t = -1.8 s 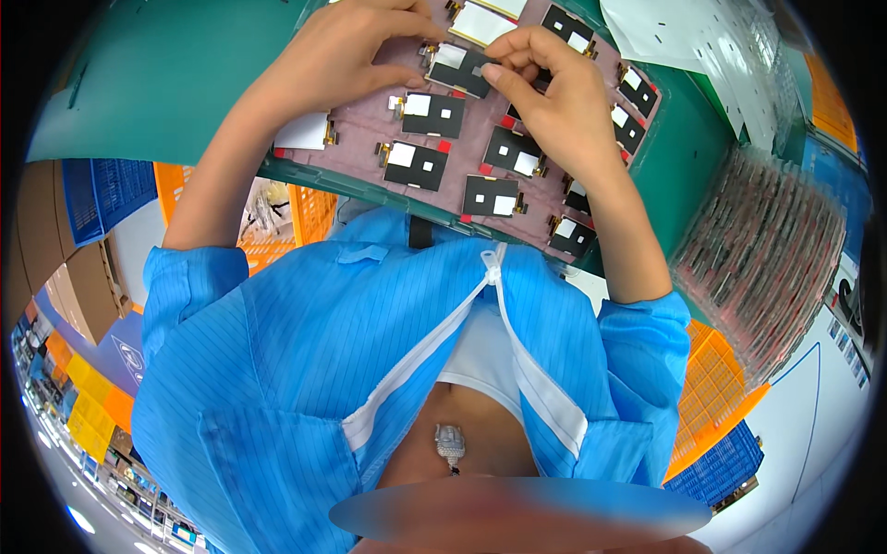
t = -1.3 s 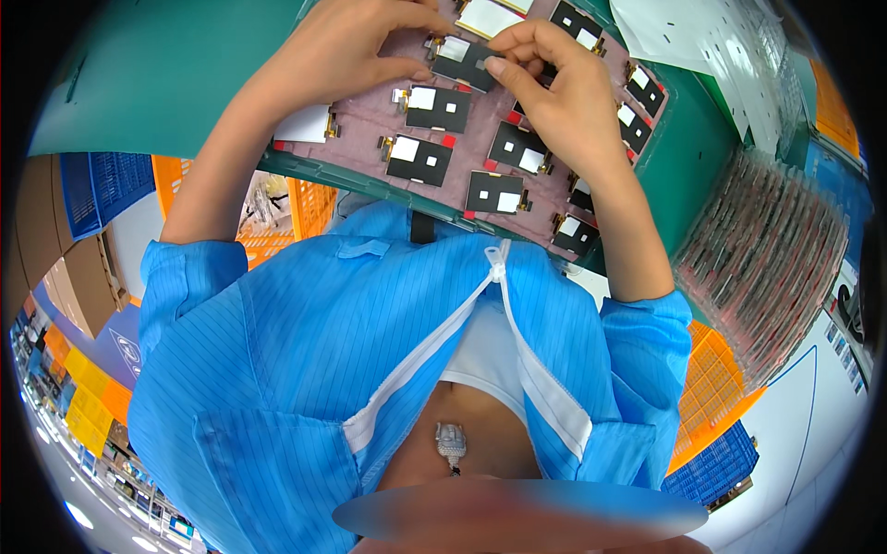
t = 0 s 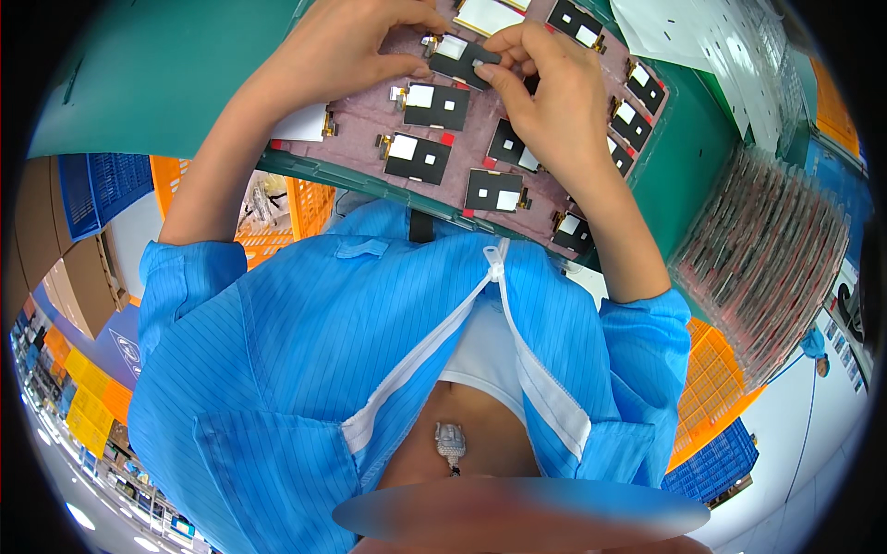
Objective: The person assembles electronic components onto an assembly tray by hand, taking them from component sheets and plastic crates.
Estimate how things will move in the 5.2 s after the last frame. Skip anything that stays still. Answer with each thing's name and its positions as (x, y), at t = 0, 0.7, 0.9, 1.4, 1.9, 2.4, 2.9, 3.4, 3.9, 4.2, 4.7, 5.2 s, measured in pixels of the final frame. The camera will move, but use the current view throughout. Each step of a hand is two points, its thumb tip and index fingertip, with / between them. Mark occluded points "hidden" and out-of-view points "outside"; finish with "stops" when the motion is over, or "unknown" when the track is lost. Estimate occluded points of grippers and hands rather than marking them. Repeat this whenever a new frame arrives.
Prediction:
black die-cut adhesive film: hidden hidden hidden outside outside outside outside (516, 12) (490, 17) (489, 18) stops
left hand: (419, 64)/(440, 24) (407, 72)/(444, 29) (406, 56)/(444, 14) outside outside outside outside (433, 19)/outside (446, 27)/outside (437, 24)/outside stops
right hand: (488, 67)/(496, 49) (481, 71)/(507, 54) (486, 62)/(506, 55) outside outside outside outside (534, 16)/(545, 8) (514, 13)/(520, 10) (512, 15)/(518, 12) stops

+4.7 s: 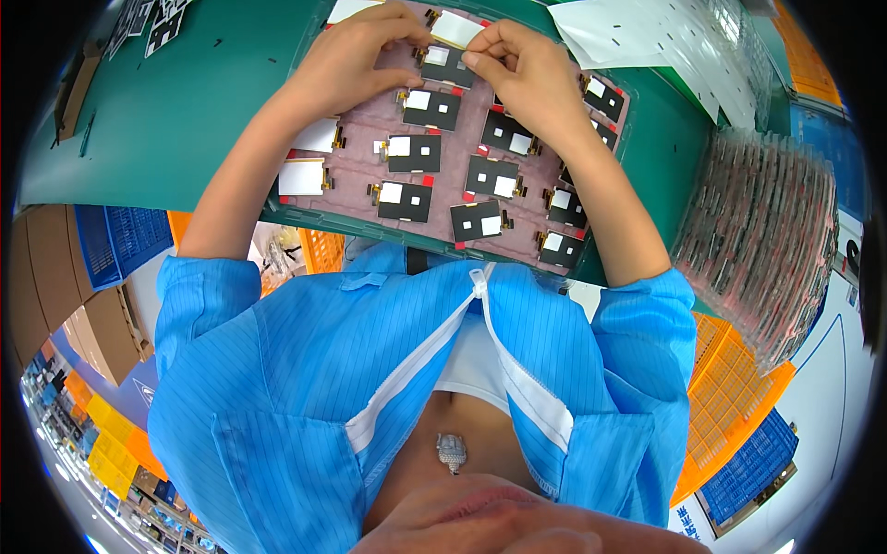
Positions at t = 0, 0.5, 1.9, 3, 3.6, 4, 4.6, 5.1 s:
black die-cut adhesive film: hidden hidden hidden outside outside outside (482, 23) (454, 26)
left hand: (410, 80)/(429, 40) (411, 80)/(428, 40) (421, 80)/(437, 41) outside outside outside (422, 42)/(442, 14) (416, 39)/(431, 6)
right hand: (467, 60)/(474, 54) (466, 60)/(474, 54) (466, 52)/(485, 30) outside outside outside (502, 21)/(507, 11) (477, 20)/(480, 12)

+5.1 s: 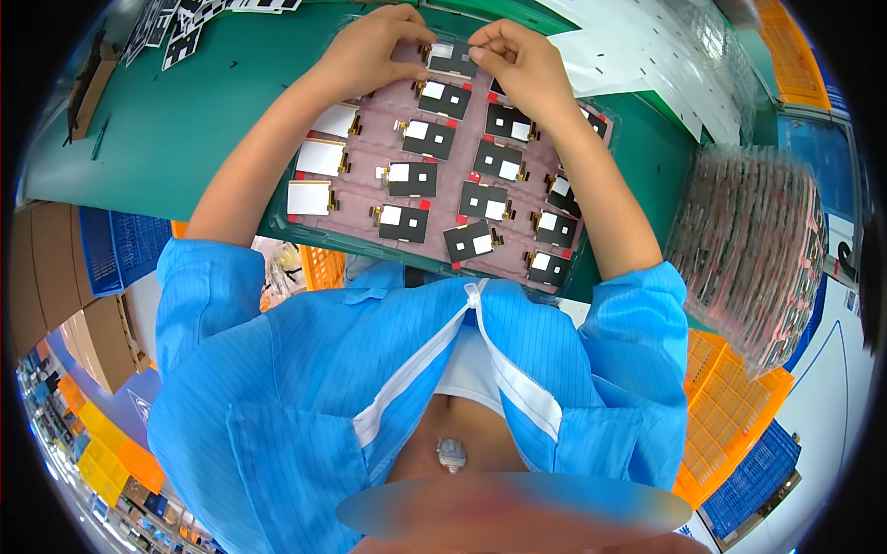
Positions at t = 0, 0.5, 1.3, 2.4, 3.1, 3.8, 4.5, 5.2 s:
black die-cut adhesive film: hidden hidden hidden hidden outside outside (593, 83) (418, 158)
left hand: (416, 71)/(430, 39) (429, 77)/(446, 38) (421, 76)/(431, 40) (428, 73)/(441, 42) outside outside (270, 68)/(281, 63) (326, 216)/(320, 177)
right hand: (473, 53)/(475, 45) (470, 54)/(472, 48) (469, 57)/(476, 52) (467, 59)/(479, 50) outside outside (590, 92)/(598, 64) (427, 154)/(427, 132)

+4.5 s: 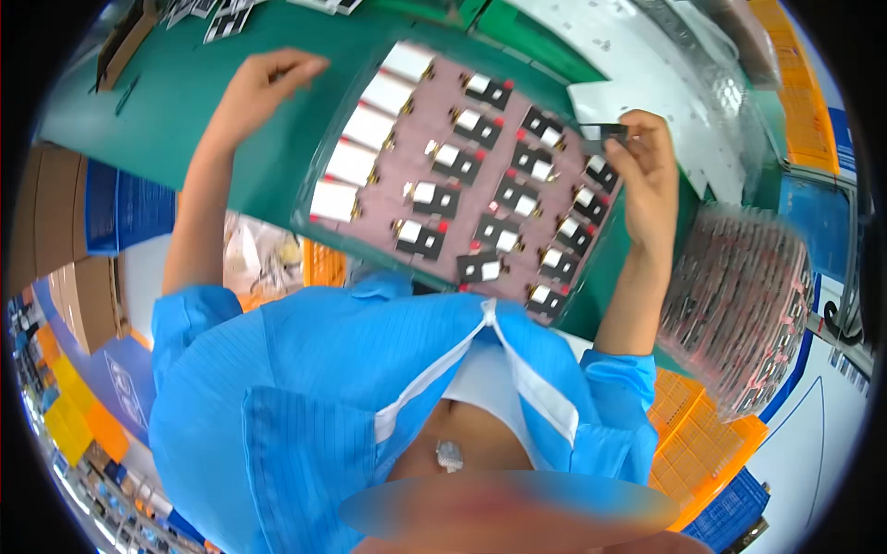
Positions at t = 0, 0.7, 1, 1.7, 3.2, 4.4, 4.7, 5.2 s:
black die-cut adhesive film: (608, 136) (441, 186) (376, 199) (366, 211) (367, 215) (346, 223) (358, 213) (356, 221)
left hand: (315, 68)/(324, 65) (343, 221)/(345, 183) (350, 225)/(354, 188) (348, 228)/(353, 184) unknown
right hand: (604, 143)/(616, 118) (454, 180)/(457, 160) (401, 193)/(389, 172) (374, 195)/(380, 189) (373, 197)/(376, 189) (370, 200)/(372, 188) (372, 204)/(381, 192) outside

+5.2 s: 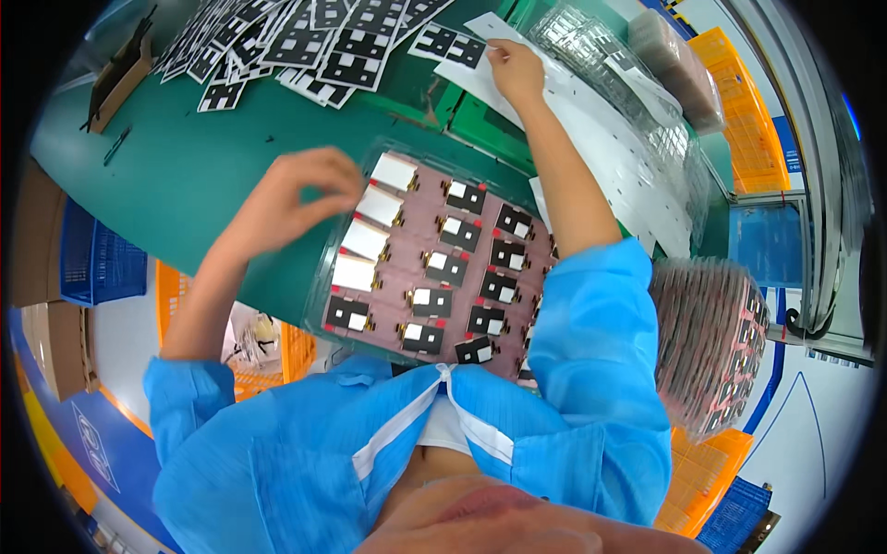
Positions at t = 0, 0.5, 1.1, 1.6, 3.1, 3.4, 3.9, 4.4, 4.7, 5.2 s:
black die-cut adhesive film: (468, 50) (466, 48) (542, 88) (414, 243) (358, 264) (359, 266) (357, 270) (355, 273) (354, 272) (343, 276)
left hand: (350, 207)/(357, 195) (459, 62)/(462, 28) (427, 84)/(431, 67) (325, 272)/(332, 245) (336, 283)/(341, 242) stops
right hand: (486, 52)/(487, 45) (469, 55)/(475, 51) (538, 101)/(556, 70) (432, 240)/(412, 208) (358, 247)/(359, 238) (358, 247)/(365, 239) (355, 247)/(364, 248) (355, 249)/(363, 248) (356, 250)/(361, 242) (357, 254)/(365, 251)

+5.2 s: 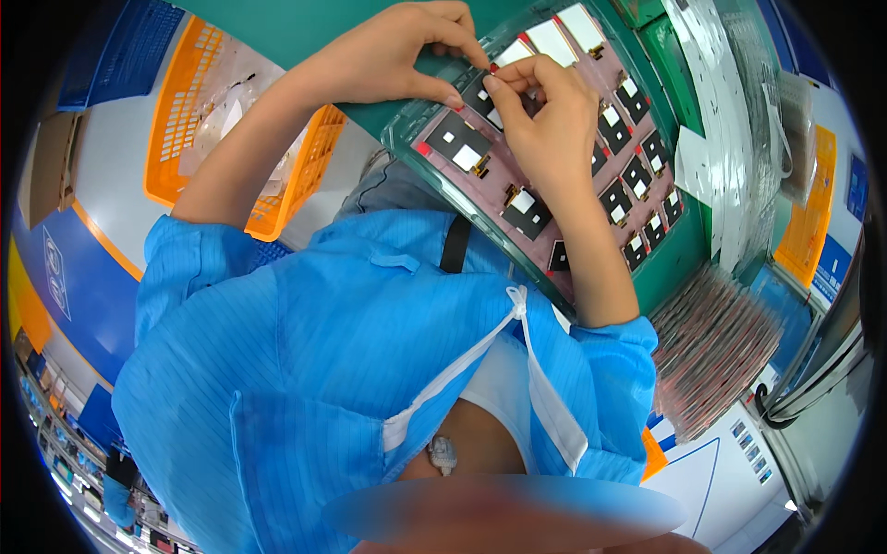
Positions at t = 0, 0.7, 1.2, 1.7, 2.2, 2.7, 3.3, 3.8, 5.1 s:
black die-cut adhesive film: hidden hidden hidden outside outside outside (667, 29) (628, 96) (519, 69)
left hand: (453, 102)/(486, 65) (461, 103)/(488, 70) (459, 100)/(498, 66) (507, 30)/(519, 23) outside outside outside (471, 42)/(491, 28) (481, 72)/(513, 37)
right hand: (491, 84)/(504, 85) (496, 91)/(508, 89) (501, 86)/(516, 92) (684, 7)/(687, 5) (651, 0)/(660, 1) outside (670, 36)/(676, 34) (636, 103)/(649, 52) (524, 58)/(533, 57)

